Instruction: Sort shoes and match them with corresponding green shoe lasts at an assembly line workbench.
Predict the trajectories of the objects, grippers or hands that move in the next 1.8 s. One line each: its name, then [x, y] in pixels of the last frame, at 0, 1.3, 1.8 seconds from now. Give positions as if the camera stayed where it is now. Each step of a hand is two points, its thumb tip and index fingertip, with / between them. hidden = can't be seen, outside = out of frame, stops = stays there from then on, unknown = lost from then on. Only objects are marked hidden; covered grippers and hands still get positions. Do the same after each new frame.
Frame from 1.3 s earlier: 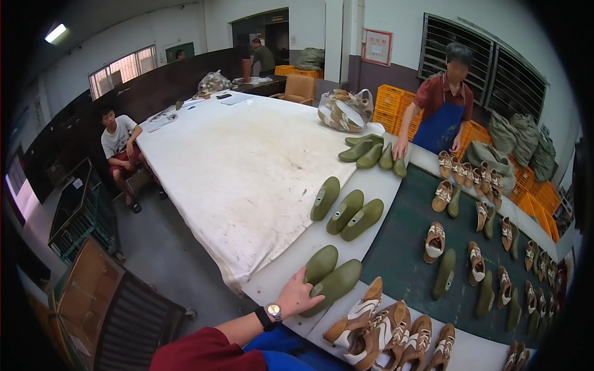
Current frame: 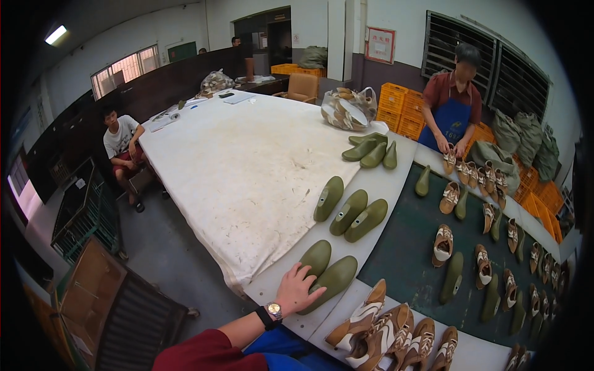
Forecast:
left hand: [323, 290]/[314, 277] [318, 288]/[311, 277] [343, 352]/[406, 325]

